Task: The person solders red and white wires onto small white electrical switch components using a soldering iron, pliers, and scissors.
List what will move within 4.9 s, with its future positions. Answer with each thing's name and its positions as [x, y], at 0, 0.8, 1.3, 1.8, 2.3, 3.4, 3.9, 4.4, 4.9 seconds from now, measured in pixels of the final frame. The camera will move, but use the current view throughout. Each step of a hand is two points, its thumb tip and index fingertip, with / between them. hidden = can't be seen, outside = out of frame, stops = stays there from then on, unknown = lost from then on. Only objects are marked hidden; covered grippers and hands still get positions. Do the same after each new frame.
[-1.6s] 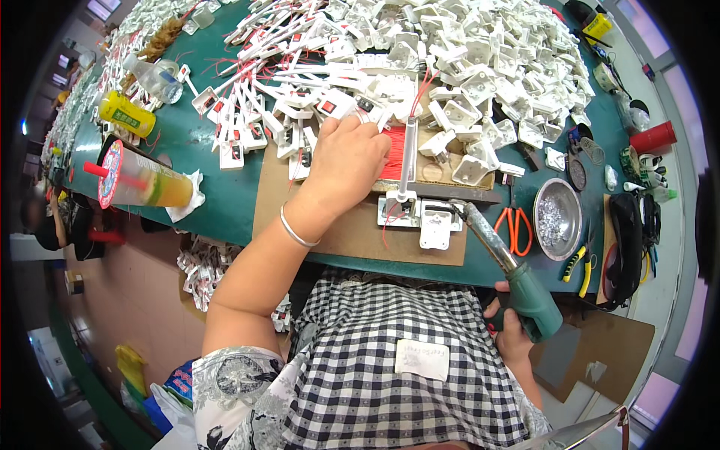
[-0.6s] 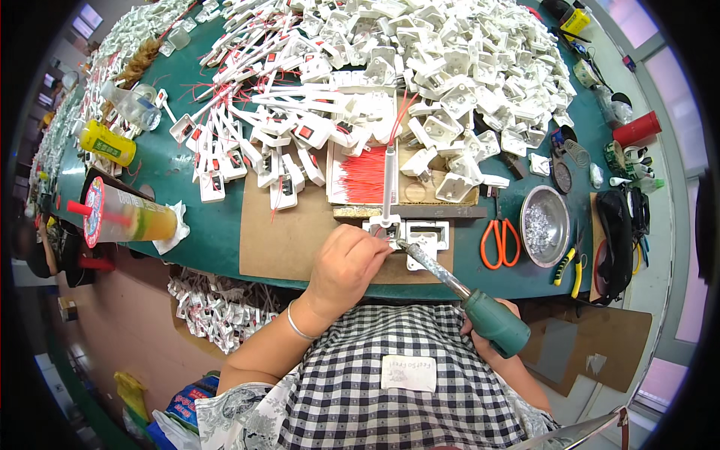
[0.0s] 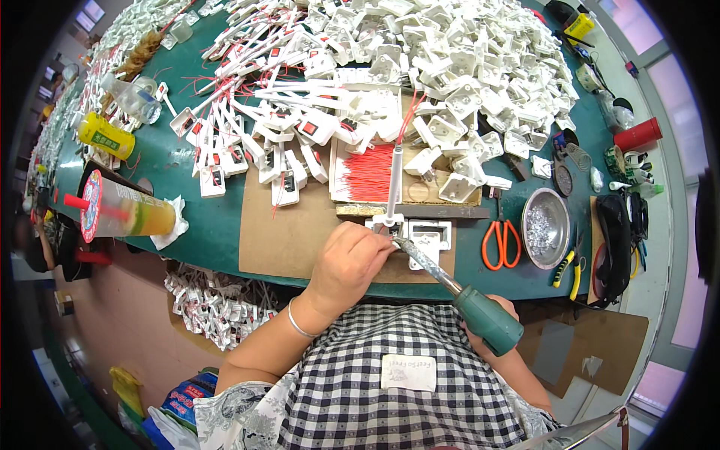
green soldering gun: [468, 300] [480, 304] [479, 303] [474, 302] [478, 302] [475, 301] [470, 303] [483, 305] [492, 299]

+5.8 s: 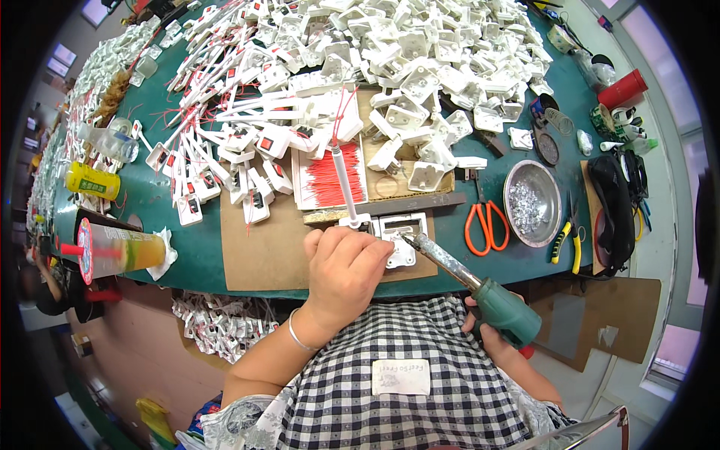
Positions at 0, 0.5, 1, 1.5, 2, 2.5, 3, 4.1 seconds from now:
green soldering gun: [489, 295] [476, 203] [486, 299] [474, 301] [473, 298] [473, 304] [470, 301] [480, 306]
right hand: [472, 323]/[470, 308] [490, 235]/[455, 215] [479, 326]/[469, 298] [460, 322]/[457, 306] [458, 320]/[457, 302] [460, 311]/[461, 307] [455, 313]/[458, 314] [464, 323]/[460, 303]

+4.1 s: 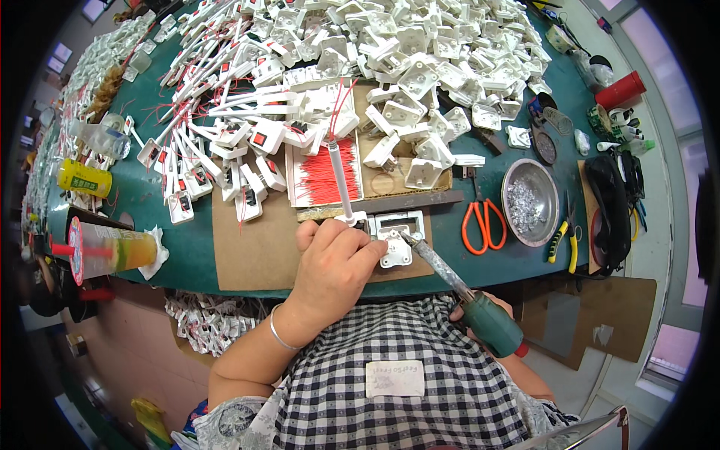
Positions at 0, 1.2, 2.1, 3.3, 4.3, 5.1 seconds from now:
green soldering gun: [477, 305] [482, 303] [492, 300] [479, 298] [475, 299] [473, 301]
white switch housing with stem and red wires: [347, 206] [345, 208] [343, 208] [350, 191] stops
right hand: [460, 322]/[456, 302] [461, 317]/[458, 309] [473, 319]/[467, 313] stops

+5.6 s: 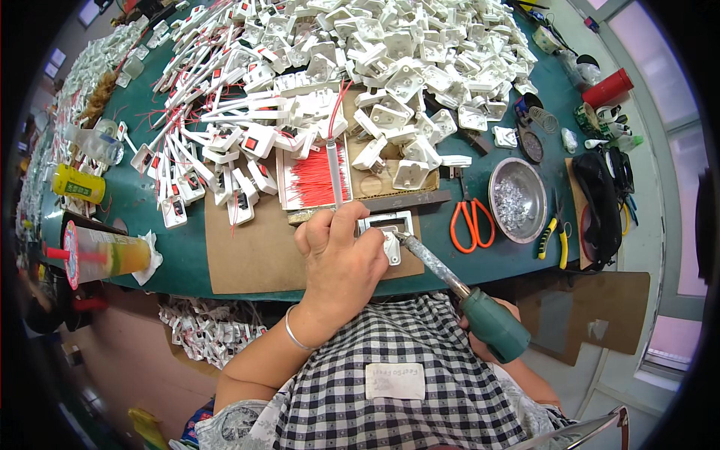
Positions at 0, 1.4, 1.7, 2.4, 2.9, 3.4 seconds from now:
green soldering gun: [475, 303] [497, 287] [498, 285] [507, 262] [541, 305] [540, 271]
white square plastic base: hidden hidden hidden hidden [293, 86] [351, 243]
left hand: [373, 248]/[376, 247] [385, 265]/[379, 225] [379, 270]/[379, 225] [221, 320]/[189, 294] [317, 130]/[318, 125] [346, 239]/[342, 197]
right hand: [464, 319]/[463, 311] [475, 314]/[471, 299] [485, 313]/[480, 289] [496, 301]/[489, 268] [519, 336]/[516, 307] [526, 304]/[517, 274]

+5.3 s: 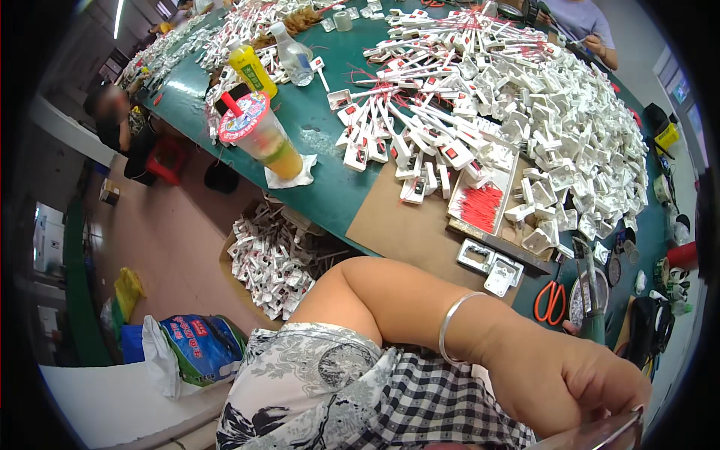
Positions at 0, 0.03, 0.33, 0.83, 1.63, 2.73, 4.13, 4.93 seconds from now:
green soldering gun: [592, 313] [593, 312] [599, 322] [589, 321] [582, 327] [590, 321] [571, 328] [567, 328]
white switch housing with stem and red wires: [352, 98] [352, 98] [352, 98] [364, 83] [456, 193] hidden [489, 234] [481, 236]
right hand: [568, 348]/[567, 330] [569, 347]/[568, 329] [580, 348]/[580, 333] [574, 345]/[568, 329] [565, 351]/[568, 331] [574, 346]/[569, 327] [555, 352]/[561, 331] [550, 353]/[557, 332]

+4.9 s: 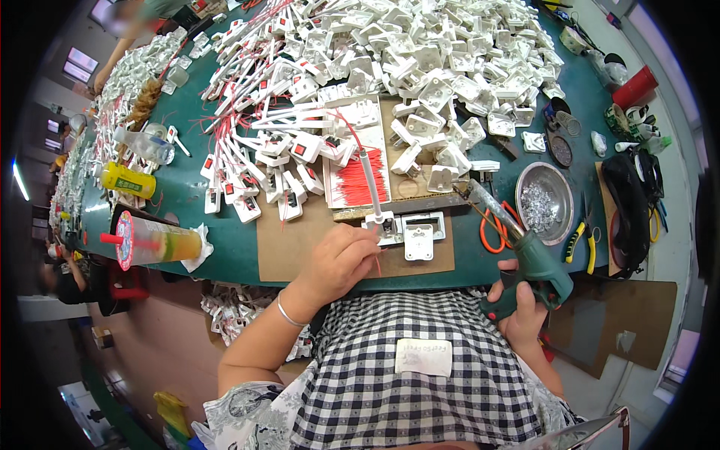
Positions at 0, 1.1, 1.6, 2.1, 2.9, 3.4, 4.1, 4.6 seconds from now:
green soldering gun: [530, 245] [483, 278] [478, 276] [478, 275] [503, 267] [493, 271] [481, 271] [510, 267]
left hand: [370, 259]/[375, 250] [379, 239]/[378, 235] stops
right hand: [522, 283]/[520, 254] [477, 304]/[488, 281] [476, 305]/[484, 284] [474, 304]/[488, 278] [493, 304]/[503, 270] [483, 305]/[495, 273] [478, 306]/[490, 273] [499, 302]/[500, 271]

